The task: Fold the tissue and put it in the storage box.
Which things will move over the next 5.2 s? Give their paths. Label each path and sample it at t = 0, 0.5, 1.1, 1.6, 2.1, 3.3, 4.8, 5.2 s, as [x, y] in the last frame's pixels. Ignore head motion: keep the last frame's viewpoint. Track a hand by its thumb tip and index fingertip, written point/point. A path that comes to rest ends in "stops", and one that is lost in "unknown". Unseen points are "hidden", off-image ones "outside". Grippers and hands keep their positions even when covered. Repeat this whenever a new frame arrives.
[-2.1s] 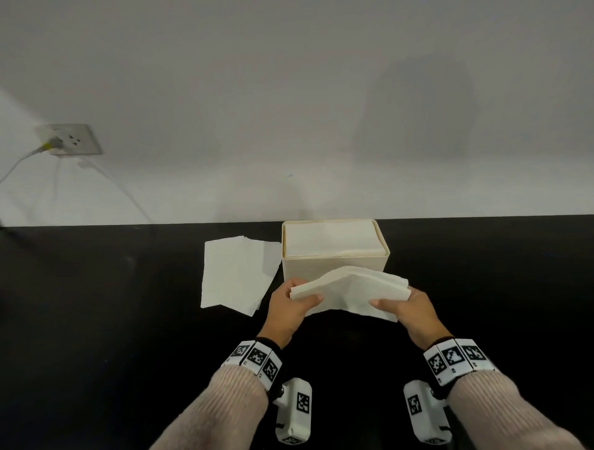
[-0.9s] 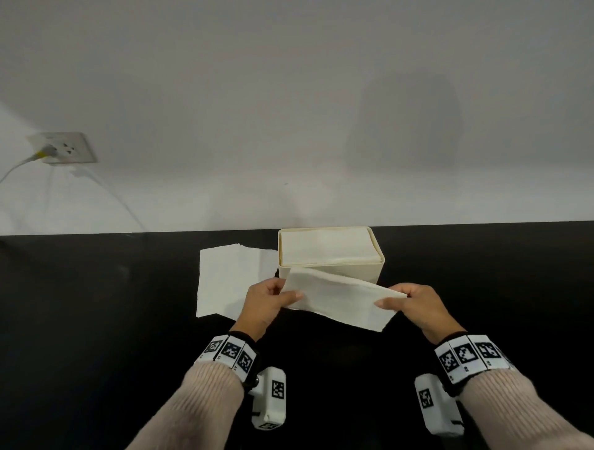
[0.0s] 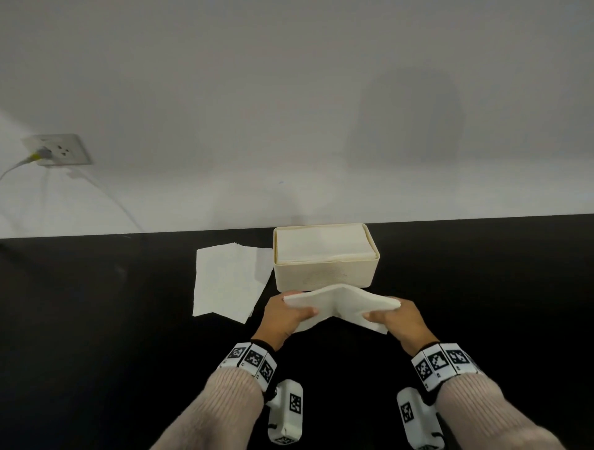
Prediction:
white tissue stack: [341, 303] [338, 306] [342, 302] [339, 287] [318, 226] [325, 240] stops
loose white tissue sheets: [231, 280] [231, 280] [231, 280] [231, 280] [231, 280] [231, 280] [242, 307] [290, 253]
left hand: [318, 311]/[309, 296] [310, 312]/[303, 297] [313, 307]/[304, 289] [307, 292]/[300, 277] [285, 227]/[284, 219] [233, 274]/[194, 272] [237, 271]/[250, 272] [267, 244]/[264, 229]
right hand: [362, 318]/[368, 303] [365, 320]/[368, 304] [369, 315]/[378, 301] [371, 295]/[376, 278] [361, 217]/[350, 210] [274, 252]/[267, 244] [237, 287]/[242, 271] [326, 271]/[332, 259]

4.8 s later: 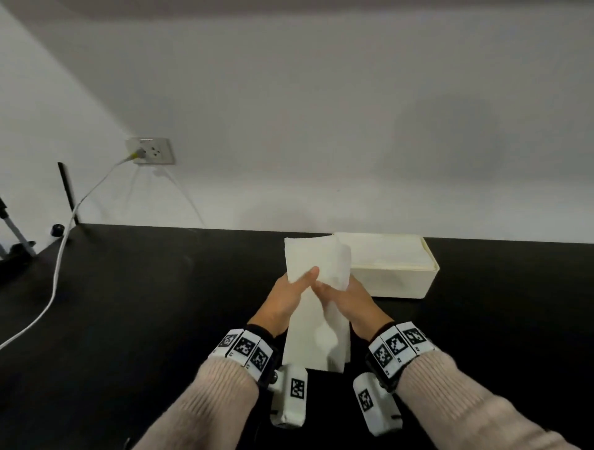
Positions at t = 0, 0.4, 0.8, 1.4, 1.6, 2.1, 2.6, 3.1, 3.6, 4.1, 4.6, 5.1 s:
loose white tissue sheets: [317, 299] [363, 255] [395, 231] [396, 229] [397, 231] [398, 223] [398, 224] [393, 228] [394, 250] stops
left hand: [311, 266]/[320, 269] [338, 245]/[334, 231] [362, 234]/[354, 214] [366, 226]/[358, 210] [370, 231]/[354, 214] [368, 226]/[359, 213] [370, 228]/[358, 217] [356, 217]/[338, 207] [344, 237]/[343, 236] [389, 240]/[396, 226] outside outside
right hand: [310, 281]/[312, 268] [392, 275]/[397, 265] [418, 232]/[425, 219] [421, 239]/[424, 222] [413, 244]/[418, 227] [415, 237]/[420, 225] [414, 235]/[421, 225] [419, 224]/[430, 210] [420, 245]/[414, 252] [475, 262]/[469, 255] outside outside

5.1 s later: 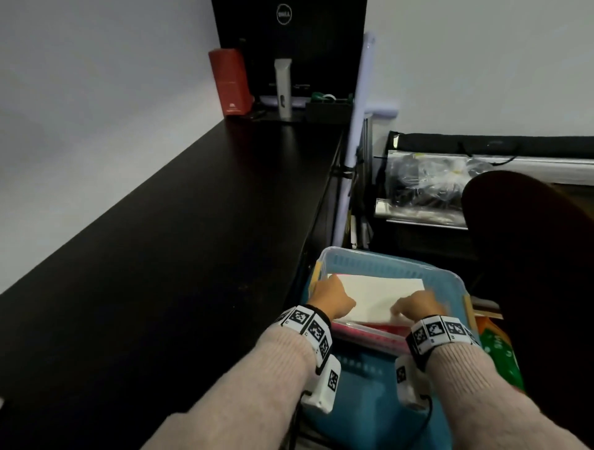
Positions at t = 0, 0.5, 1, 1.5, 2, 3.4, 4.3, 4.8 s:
thick white tissue stack: [378, 297] [371, 257] [86, 279] outside outside outside outside outside
left hand: [352, 298]/[339, 287] [360, 269]/[326, 225] [149, 286]/[141, 260] outside outside outside outside outside
right hand: [392, 314]/[417, 307] [383, 254]/[387, 246] [126, 258]/[108, 249] outside outside outside outside outside

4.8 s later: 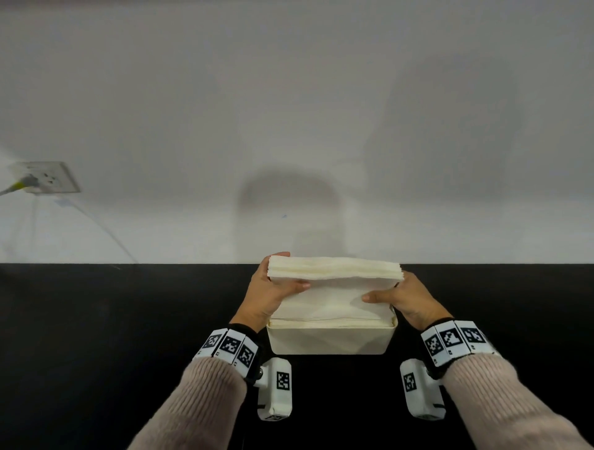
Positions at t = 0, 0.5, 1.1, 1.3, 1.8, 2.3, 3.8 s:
thick white tissue stack: [335, 281] [333, 271] [335, 271] [336, 278] [334, 280] [326, 289] [328, 296]
left hand: [307, 286]/[293, 255] [315, 285]/[294, 251] [310, 282]/[293, 251] [309, 285]/[296, 258] [303, 280]/[295, 264] [287, 273]/[267, 266] [302, 307]/[288, 282]
right hand: [361, 301]/[362, 275] [357, 296]/[357, 268] [357, 295]/[361, 268] [360, 299]/[361, 275] [363, 286]/[364, 269] [367, 272]/[376, 260] [370, 303]/[371, 295]

